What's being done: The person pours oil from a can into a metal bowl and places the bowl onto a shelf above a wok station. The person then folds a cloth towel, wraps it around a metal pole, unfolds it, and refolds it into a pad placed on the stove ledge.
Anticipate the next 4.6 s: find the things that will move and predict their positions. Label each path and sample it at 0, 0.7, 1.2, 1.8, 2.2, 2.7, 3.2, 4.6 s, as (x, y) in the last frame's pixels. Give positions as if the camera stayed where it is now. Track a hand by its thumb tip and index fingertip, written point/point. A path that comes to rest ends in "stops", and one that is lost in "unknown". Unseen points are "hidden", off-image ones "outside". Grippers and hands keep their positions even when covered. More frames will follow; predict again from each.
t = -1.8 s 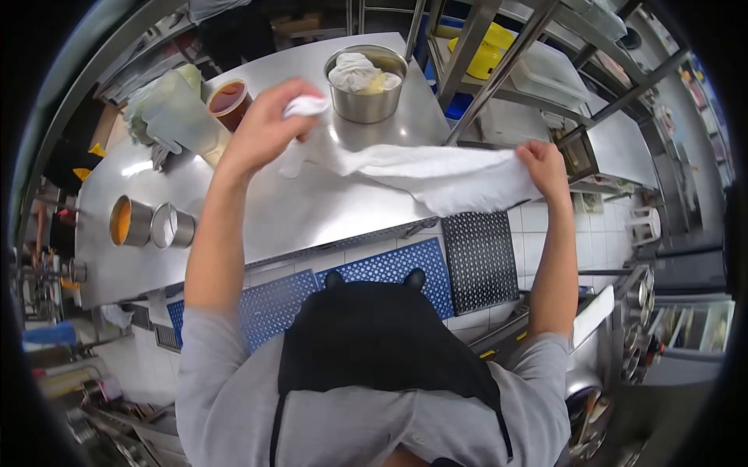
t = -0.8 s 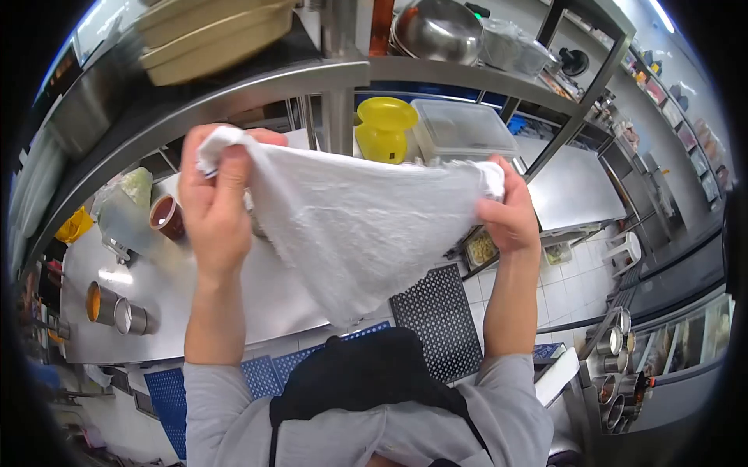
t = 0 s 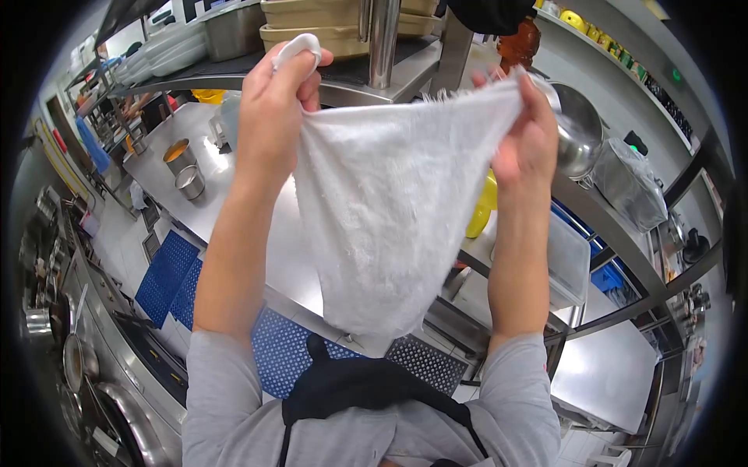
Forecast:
thin white frayed cloth: (386, 204) (363, 178) (403, 193) (396, 231) (429, 184) (416, 203) (408, 197) (430, 190)
left hand: (308, 52)/(327, 55) (357, 64)/(348, 60) (388, 76)/(397, 83) (369, 74)/(383, 84) (424, 95)/(411, 95) (463, 59)/(445, 84) (341, 62)/(362, 50) (414, 44)/(399, 53)
right hand: (527, 80)/(513, 77) (385, 50)/(378, 30) (423, 125)/(438, 99) (398, 141)/(400, 127) (458, 46)/(460, 37) (420, 75)/(447, 75) (439, 131)/(433, 131) (434, 74)/(426, 91)

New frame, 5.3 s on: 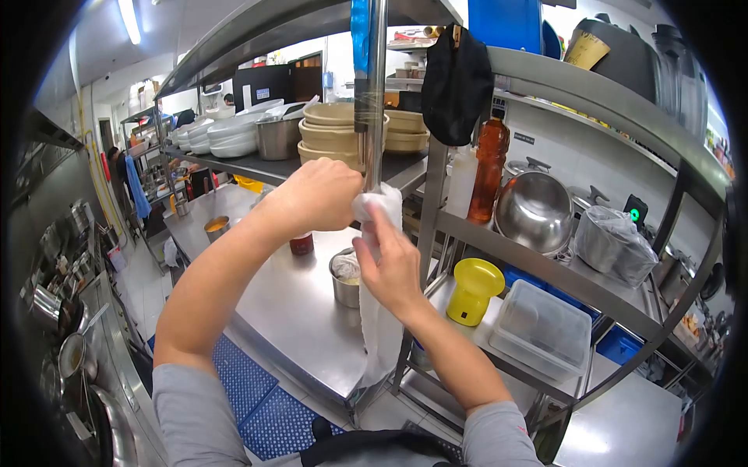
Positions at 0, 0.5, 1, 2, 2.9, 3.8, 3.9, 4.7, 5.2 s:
thin white frayed cloth: (380, 304) (407, 262) (401, 275) (393, 278) (399, 266) (382, 274) (384, 274) (395, 233) (397, 234)
left hand: (341, 196)/(340, 196) (384, 195)/(377, 195) (410, 178)/(395, 192) (381, 205)/(375, 199) (372, 185)/(382, 173) (371, 174)/(373, 190) (367, 166)/(370, 178) (362, 188)/(346, 182) (351, 183)/(344, 178)
right hand: (357, 239)/(369, 204) (423, 181)/(423, 169) (392, 193)/(413, 191) (388, 220)/(393, 212) (403, 175)/(400, 174) (374, 197)/(380, 214) (379, 193)/(386, 209) (390, 245)/(396, 240) (385, 252)/(394, 246)

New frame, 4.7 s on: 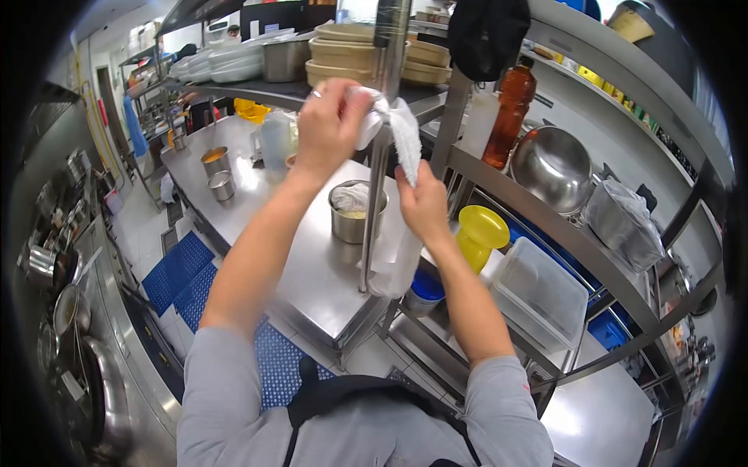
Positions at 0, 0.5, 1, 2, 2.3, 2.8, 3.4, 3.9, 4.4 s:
thin white frayed cloth: (404, 163) (406, 165) (441, 198) (413, 124) (392, 114) (387, 114) (362, 126) stops
white terry towel: (351, 197) (351, 197) (351, 197) hidden hidden hidden (346, 190) (340, 169) (275, 204)
left hand: (375, 106)/(358, 99) (363, 100)/(356, 94) (320, 207)/(318, 208) (282, 132)/(283, 119) (341, 82)/(346, 54) (327, 118)/(320, 110) (277, 231)/(284, 216) (263, 205)/(271, 196) (268, 163)/(277, 162)
right hand: (399, 174)/(407, 169) (393, 181)/(403, 176) (383, 274)/(415, 259) (449, 70)/(439, 75) (434, 29)/(394, 50) (465, 100)/(453, 98) (344, 194)/(348, 192) (339, 143)/(347, 145) (278, 169)/(288, 171)

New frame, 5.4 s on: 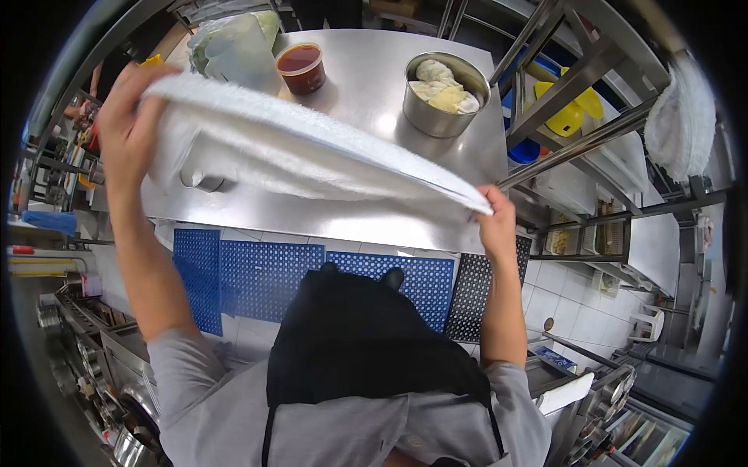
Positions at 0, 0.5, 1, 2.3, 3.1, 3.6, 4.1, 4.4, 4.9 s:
white terry towel: (310, 146) (374, 193) (349, 181) (208, 204) (212, 190) (255, 143) (259, 154) (236, 160) (203, 250)
left hand: (165, 91)/(178, 69) (333, 158)/(332, 145) (294, 160)/(295, 155) (172, 139)/(169, 110) (119, 135)/(113, 112) (142, 83)/(154, 71) (153, 90)/(162, 74) (134, 108)/(144, 86) (112, 204)/(110, 196)
right hand: (471, 211)/(468, 195) (397, 301)/(410, 306) (417, 163)/(414, 162) (390, 144)/(393, 146) (344, 163)/(341, 166) (467, 70)/(466, 54) (468, 107)/(470, 78) (471, 119)/(478, 78) (456, 287)/(471, 262)

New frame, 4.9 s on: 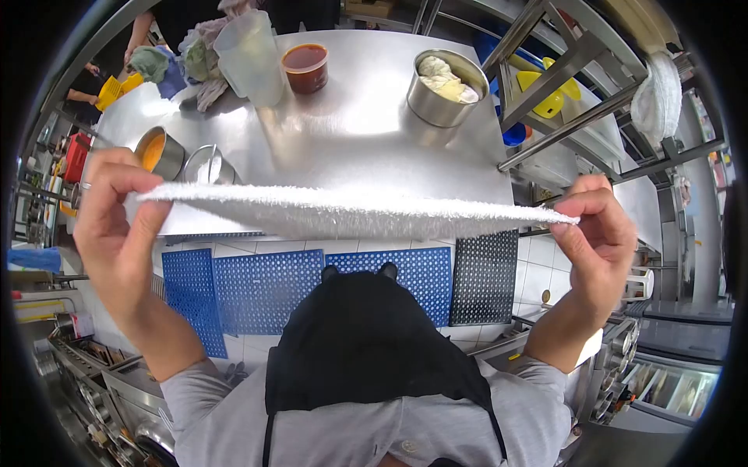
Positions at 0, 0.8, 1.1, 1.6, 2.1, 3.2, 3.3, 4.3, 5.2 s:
white terry towel: (356, 210) (357, 177) (357, 174) (361, 166) (359, 169) (362, 174) (362, 174) (361, 165) (359, 163)
left hand: (156, 186)/(153, 173) (337, 161)/(325, 133) (348, 156)/(338, 128) (300, 191)/(293, 182) (308, 221)/(296, 220) (310, 242)/(310, 227) (308, 241)/(307, 228) (301, 199)/(301, 195) (302, 212)/(304, 204)
right hand: (557, 220)/(563, 201) (454, 96)/(460, 93) (392, 143)/(399, 123) (419, 190)/(427, 187) (418, 214)/(431, 216) (433, 233)/(426, 225) (432, 234)/(427, 226) (424, 198)/(427, 198) (427, 208)/(426, 200)

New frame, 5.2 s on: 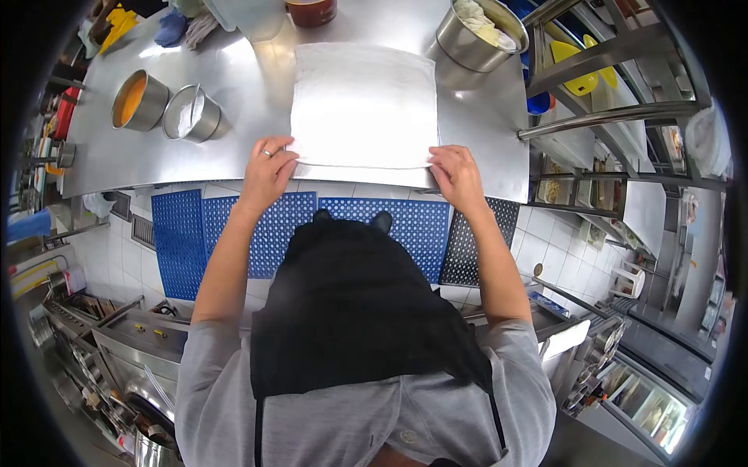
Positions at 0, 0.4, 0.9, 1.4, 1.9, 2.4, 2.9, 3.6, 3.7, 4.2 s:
white terry towel: (363, 107) (365, 94) (362, 97) (365, 106) (367, 109) (369, 106) (372, 102) (374, 93) stops
left hand: (292, 159)/(295, 150) (297, 116)/(299, 105) (293, 122)/(289, 107) (309, 161)/(314, 133) (335, 107)/(334, 77) (344, 80)/(338, 49) (297, 151)/(303, 140) (299, 107)/(300, 98) (299, 108)/(301, 100) (322, 114)/(323, 88)
right hand: (436, 167)/(436, 158) (434, 128)/(440, 111) (433, 132)/(446, 117) (420, 178)/(421, 150) (411, 125)/(416, 103) (404, 90)/(421, 66) (438, 160)/(436, 150) (443, 119)/(453, 112) (444, 122)/(453, 114) (426, 131)/(434, 113)

